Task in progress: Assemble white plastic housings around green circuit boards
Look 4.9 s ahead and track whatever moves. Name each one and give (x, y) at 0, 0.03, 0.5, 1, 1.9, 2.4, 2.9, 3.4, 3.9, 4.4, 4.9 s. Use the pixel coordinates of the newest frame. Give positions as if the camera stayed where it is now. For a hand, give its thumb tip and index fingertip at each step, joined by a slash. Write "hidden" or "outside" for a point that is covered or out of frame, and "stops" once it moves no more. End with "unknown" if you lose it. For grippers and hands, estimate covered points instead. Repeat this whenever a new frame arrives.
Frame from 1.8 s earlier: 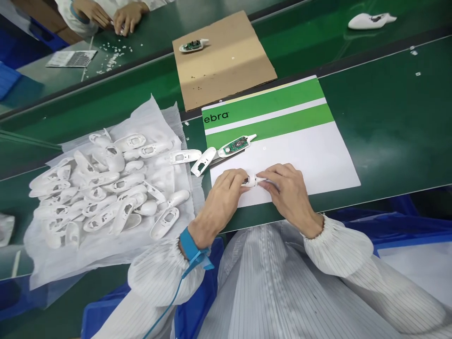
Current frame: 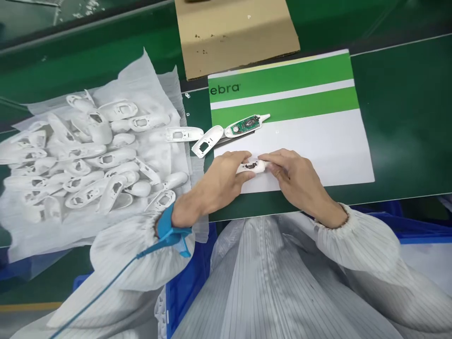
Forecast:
green circuit board in white lower housing: (251, 168) (251, 168) (255, 174) (255, 176) (255, 175) outside outside stops
green circuit board in white lower housing: (244, 125) (244, 125) (244, 125) (244, 125) (244, 125) (244, 125) (251, 140) (259, 154) stops
white plastic housing cover: (251, 166) (251, 166) (255, 173) (255, 175) (255, 172) outside outside stops
white plastic housing cover: (208, 140) (208, 140) (208, 140) (208, 140) (208, 140) (208, 140) (202, 139) (211, 128) (209, 118) (250, 133) (243, 136)
left hand: (253, 172)/(255, 159) (253, 172)/(255, 159) (253, 176)/(256, 170) (259, 160)/(261, 151) (256, 187)/(251, 162) (246, 190)/(245, 163) (198, 142)/(201, 142) (219, 151)/(227, 146) (221, 138)/(221, 138) (238, 149)/(240, 140) (245, 140)/(242, 139)
right hand: (267, 162)/(257, 159) (268, 162)/(258, 160) (261, 170)/(256, 170) (260, 176)/(256, 168) (276, 166)/(272, 157) outside (256, 148)/(252, 138) (278, 160)/(275, 149) (278, 155)/(273, 154) (282, 163)/(279, 154) (278, 162)/(276, 157)

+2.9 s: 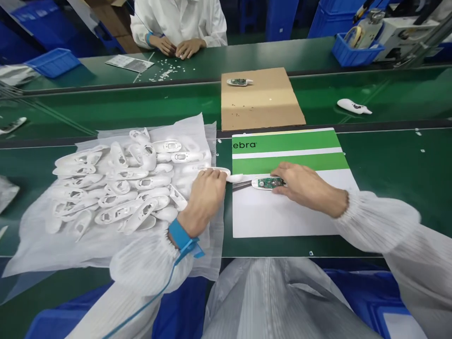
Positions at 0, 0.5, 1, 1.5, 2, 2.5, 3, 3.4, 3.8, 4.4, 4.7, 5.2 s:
green circuit board in white lower housing: (269, 183) (276, 195) (275, 198) (275, 198) (275, 198) (281, 201) (278, 198) (276, 201) (276, 200) (271, 204) stops
white plastic housing cover: (230, 177) (239, 170) (239, 162) (268, 176) (262, 178) (278, 199) (277, 196) (275, 199) (275, 198) (271, 202) (268, 204) (271, 207)
left hand: (226, 179)/(228, 179) (242, 188)/(249, 185) (245, 178)/(244, 177) (258, 189)/(259, 181) (264, 182)/(261, 180) (280, 205)/(284, 194) (278, 205)/(282, 197) (285, 211)/(283, 188) (288, 209)/(287, 194) (272, 211)/(273, 197) (267, 211)/(269, 199) (270, 209)/(270, 210)
right hand: (273, 190)/(269, 181) (293, 203)/(290, 194) (292, 198)/(287, 197) (295, 206)/(292, 197) (292, 205)/(289, 200) (290, 203)/(287, 201) (288, 201)/(285, 201) (280, 202)/(278, 192) (282, 200)/(277, 191) (289, 200)/(280, 197) (283, 205)/(276, 201) (279, 206)/(274, 209)

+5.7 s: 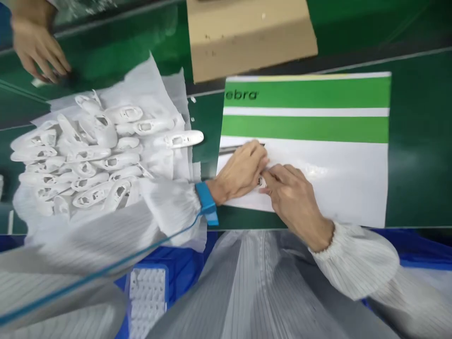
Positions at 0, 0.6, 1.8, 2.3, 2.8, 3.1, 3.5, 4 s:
green circuit board in white lower housing: (261, 182) (263, 192) (367, 36) (441, 28) stops
green circuit board in white lower housing: outside outside outside outside (218, 11) (238, 132) (246, 132) (248, 129)
green circuit board in white lower housing: outside outside outside outside (230, 40) (249, 99) (267, 157) hidden
white plastic housing cover: (261, 181) (263, 189) (367, 35) (443, 24) stops
white plastic housing cover: (184, 139) (184, 139) (184, 139) (184, 139) (184, 139) (184, 139) (188, 134) (226, 169)
left hand: (270, 159)/(269, 160) (259, 206)/(256, 190) (243, 195)/(239, 172) unknown
right hand: (264, 181)/(260, 177) (273, 193)/(273, 185) (365, 9)/outside outside (224, 25)/(231, 13) (239, 128)/(255, 123) (265, 150)/(271, 147) (252, 136)/(253, 126)

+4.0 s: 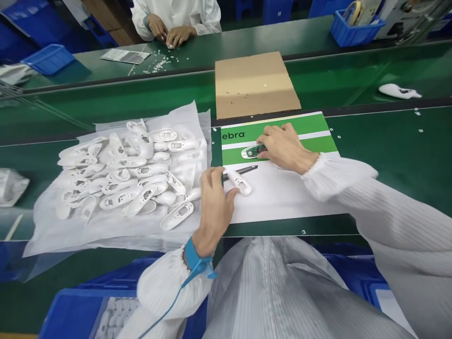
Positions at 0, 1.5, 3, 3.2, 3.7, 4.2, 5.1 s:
green circuit board in white lower housing: (255, 151) (268, 185) (264, 188) (265, 190) (261, 189) (267, 187) (260, 201)
white plastic housing cover: (237, 181) (266, 183) (263, 186) (264, 188) (261, 187) (267, 187) (260, 199)
left hand: (238, 189)/(232, 175) (268, 187)/(272, 180) (265, 191)/(265, 182) (265, 191)/(266, 185) (266, 191)/(266, 181) (274, 172)/(269, 173) (260, 202)/(253, 198)
right hand: (258, 156)/(259, 149) (278, 186)/(274, 183) (271, 189)/(267, 181) (270, 189)/(264, 185) (267, 189)/(265, 186) (267, 188)/(266, 183) (272, 202)/(269, 191)

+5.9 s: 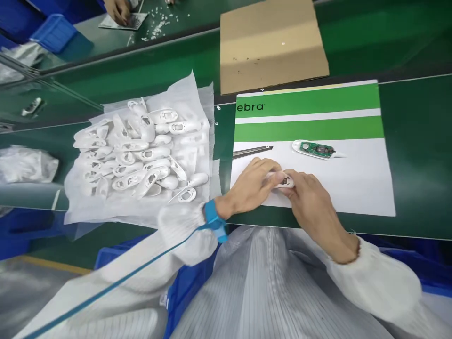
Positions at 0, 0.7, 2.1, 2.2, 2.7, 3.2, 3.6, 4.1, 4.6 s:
green circuit board in white lower housing: (281, 182) (266, 227) (208, 178) (207, 176) (211, 201) (219, 197) (241, 130) outside (429, 10)
green circuit board in white lower housing: (315, 149) (315, 149) (315, 149) (315, 149) (315, 149) (315, 149) (315, 149) (315, 149) (275, 172)
white plastic housing cover: (281, 180) (266, 225) (207, 177) (206, 175) (209, 200) (217, 194) (240, 128) outside (430, 6)
left hand: (285, 178)/(284, 177) (268, 206)/(272, 195) (258, 188)/(259, 185) (257, 187)/(258, 179) (258, 198)/(266, 194) (260, 197)/(255, 193) (257, 182)/(247, 168) (250, 182)/(251, 170) (226, 182)/(229, 177)
right hand: (285, 188)/(280, 177) (310, 208)/(285, 198) (247, 148)/(254, 170) (251, 145)/(252, 166) (284, 170)/(273, 176) (278, 201)/(271, 185) (298, 155)/(286, 152) (367, 22)/(369, 13) (283, 175)/(275, 161)

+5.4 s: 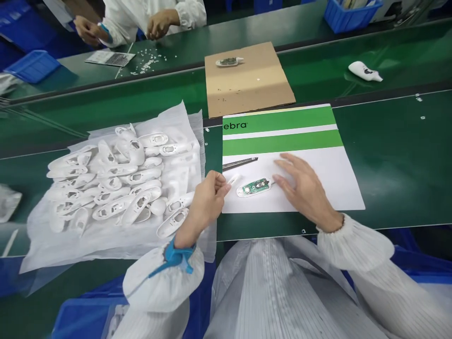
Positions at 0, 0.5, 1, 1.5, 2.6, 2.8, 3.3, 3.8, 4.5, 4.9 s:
green circuit board in white lower housing: (254, 187) (254, 187) (252, 193) (258, 195) (255, 194) (256, 194) (258, 191) (255, 186) (258, 196) (260, 199)
white plastic housing cover: (227, 184) (239, 171) (243, 175) (257, 193) (256, 192) (256, 192) (258, 189) (255, 185) (258, 194) (260, 198)
left hand: (228, 185)/(227, 184) (230, 170)/(233, 170) (246, 183)/(246, 182) (256, 200)/(258, 189) (253, 197)/(256, 189) (253, 196)/(256, 190) (255, 194)/(252, 191) (263, 194)/(260, 178) (259, 198)/(259, 189) (256, 204)/(260, 199)
right hand: (277, 176)/(274, 164) (278, 186)/(274, 171) (266, 196)/(265, 192) (267, 194)/(265, 193) (265, 192)/(262, 191) (265, 191)/(262, 191) (263, 190)/(261, 189) (257, 188)/(252, 179) (263, 198)/(259, 188) (263, 200)/(263, 201)

